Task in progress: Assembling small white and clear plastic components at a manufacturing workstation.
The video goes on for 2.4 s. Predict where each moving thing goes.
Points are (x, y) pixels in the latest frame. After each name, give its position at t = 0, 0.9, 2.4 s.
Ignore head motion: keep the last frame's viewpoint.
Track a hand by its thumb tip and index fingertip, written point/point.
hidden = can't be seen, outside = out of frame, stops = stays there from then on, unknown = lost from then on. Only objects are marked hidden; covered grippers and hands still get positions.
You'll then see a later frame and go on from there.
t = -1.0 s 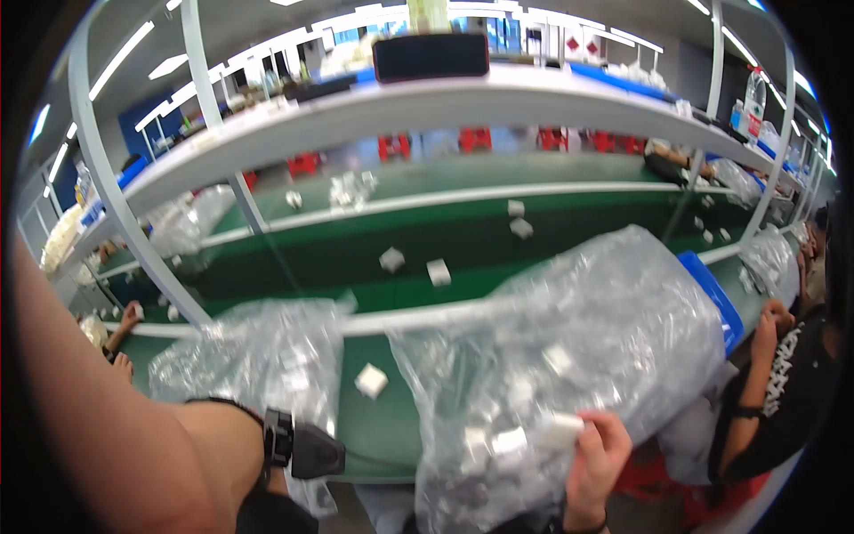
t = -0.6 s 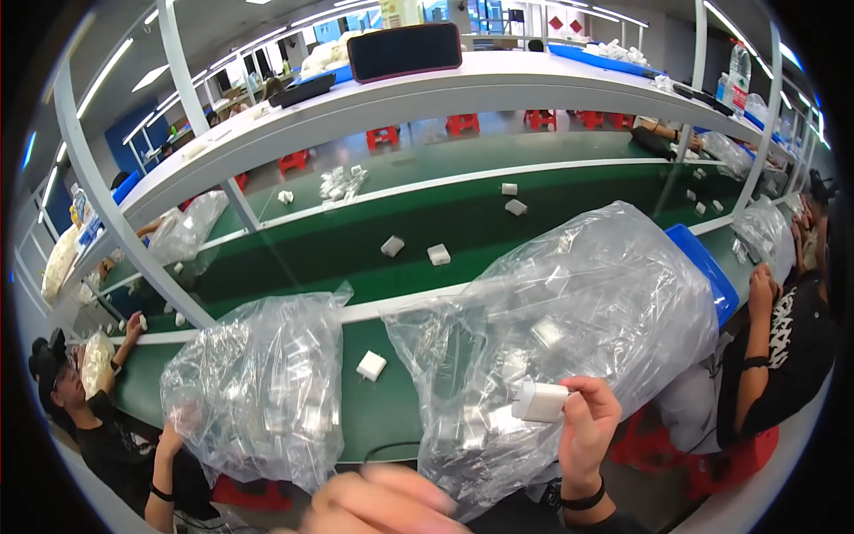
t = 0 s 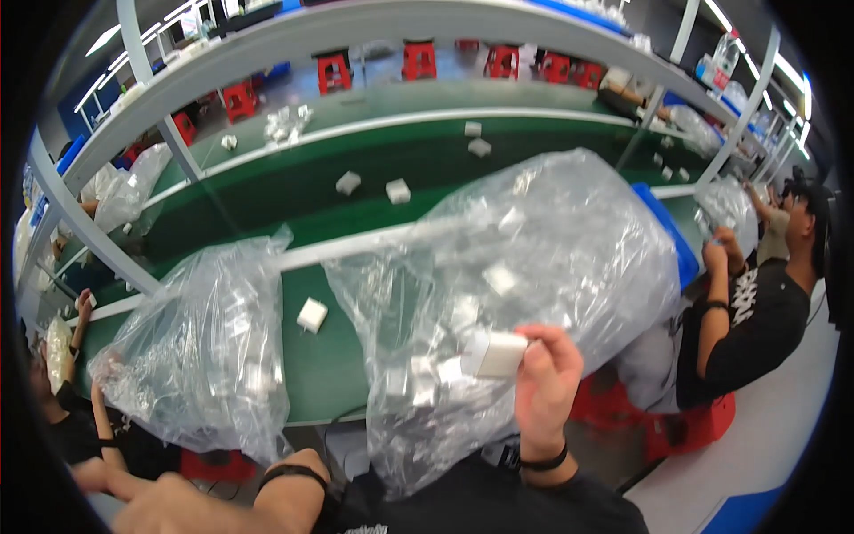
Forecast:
white charger with clear plastic wrap: (496, 354) (475, 404) (472, 409)
right hand: (532, 350)/(526, 331) (607, 372)/(552, 405) (603, 389)/(542, 421)

